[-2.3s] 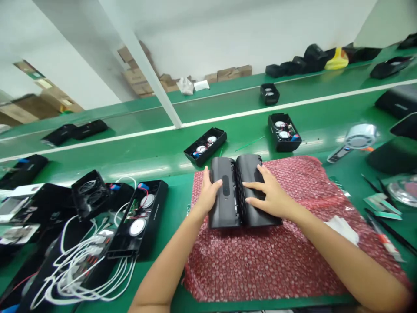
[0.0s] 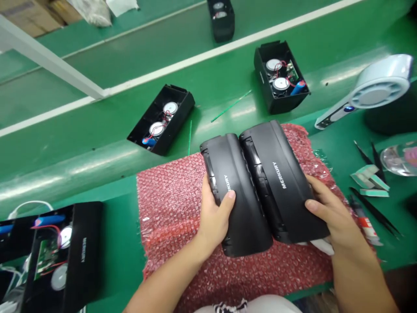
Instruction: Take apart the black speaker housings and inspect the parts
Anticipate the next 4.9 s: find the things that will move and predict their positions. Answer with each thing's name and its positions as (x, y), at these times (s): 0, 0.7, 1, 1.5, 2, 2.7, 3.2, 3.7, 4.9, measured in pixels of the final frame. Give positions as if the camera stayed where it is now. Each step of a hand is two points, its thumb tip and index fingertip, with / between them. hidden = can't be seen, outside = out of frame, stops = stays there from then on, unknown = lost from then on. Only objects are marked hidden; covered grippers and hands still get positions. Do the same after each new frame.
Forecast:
black textured speaker: (235, 195) (200, 208) (198, 208) (191, 225) (181, 261) (180, 259) (180, 259) (180, 259) (155, 267)
black textured speaker: (284, 183) (249, 197) (247, 200) (237, 224) (225, 258) (221, 259) stops
open black speaker housing with drivers: (161, 119) (161, 119) (161, 119) (161, 119) (161, 119) (161, 119) (194, 113) (285, 171) (284, 175)
left hand: (231, 188)/(211, 169) (197, 221)/(191, 204) (196, 222)/(177, 185) (189, 241)/(173, 194) (171, 284)/(159, 228) (155, 177)/(156, 169) (156, 178)/(159, 170) (150, 179)/(156, 168) (152, 206)/(149, 202)
right hand: (302, 197)/(296, 173) (254, 206)/(256, 176) (247, 211)/(247, 172) (238, 238)/(242, 186) (223, 281)/(236, 208) (202, 137)/(205, 137) (195, 114)/(200, 115) (294, 149)/(292, 152) (147, 250)/(154, 221)

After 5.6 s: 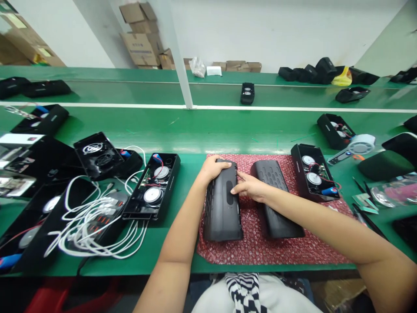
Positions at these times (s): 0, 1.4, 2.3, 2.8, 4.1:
black textured speaker: (223, 202) (223, 202) (224, 205) (223, 191) (224, 186)

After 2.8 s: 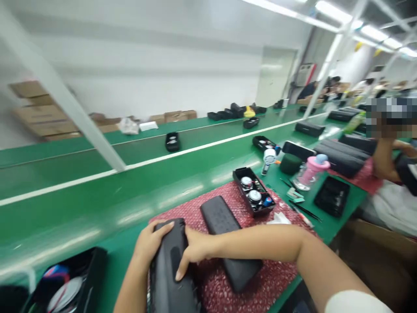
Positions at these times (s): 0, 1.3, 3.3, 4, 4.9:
black textured speaker: (173, 268) (173, 260) (173, 268) (176, 271) (166, 193)
left hand: (174, 222)/(171, 224) (173, 221)/(168, 223) (173, 221)/(167, 224) (175, 220)/(169, 223) (156, 225)/(157, 225)

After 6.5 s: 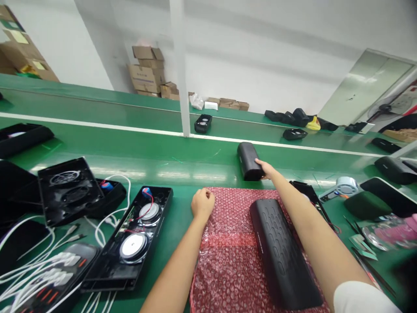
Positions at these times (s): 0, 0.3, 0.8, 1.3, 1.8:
black textured speaker: (250, 161) (255, 160) (272, 163) stops
black textured speaker: (283, 252) (283, 252) (282, 244) (267, 249) (267, 253)
left hand: (209, 194)/(211, 196) (210, 192)/(210, 194) (239, 201)/(234, 195) (253, 215)/(247, 203) (250, 216)/(247, 210)
right hand: (255, 161)/(254, 165) (258, 162)/(259, 163) (288, 234)/(285, 219) (281, 239)/(273, 225) (272, 235)/(263, 219)

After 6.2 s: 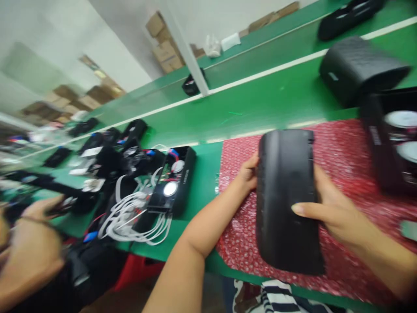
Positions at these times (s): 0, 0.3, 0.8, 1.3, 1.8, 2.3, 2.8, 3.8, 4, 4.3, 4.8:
black textured speaker: (289, 200) (296, 198) (322, 196) (218, 50) (247, 74) (320, 55) stops
left hand: (260, 153)/(269, 149) (257, 155)/(275, 158) (268, 152)/(273, 144) (258, 149)/(254, 145) (267, 151)/(264, 148) (273, 151)/(267, 148) stops
right hand: (289, 201)/(292, 161) (293, 204)/(291, 158) (312, 206)/(322, 173) (294, 105)/(291, 108) (272, 87)/(276, 90) outside (416, 133)/outside outside outside outside outside

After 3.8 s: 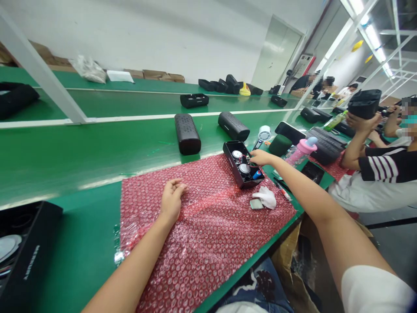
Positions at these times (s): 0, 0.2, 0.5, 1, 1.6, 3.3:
left hand: (184, 184)/(179, 181) (185, 184)/(179, 181) (184, 184)/(179, 181) (185, 184)/(180, 181) (185, 184)/(180, 181) (253, 228)/(263, 224)
right hand: (246, 161)/(249, 161) (245, 161)/(247, 159) (245, 160)/(246, 158) (254, 146)/(251, 159) (245, 161)/(247, 159) (321, 204)/(315, 198)

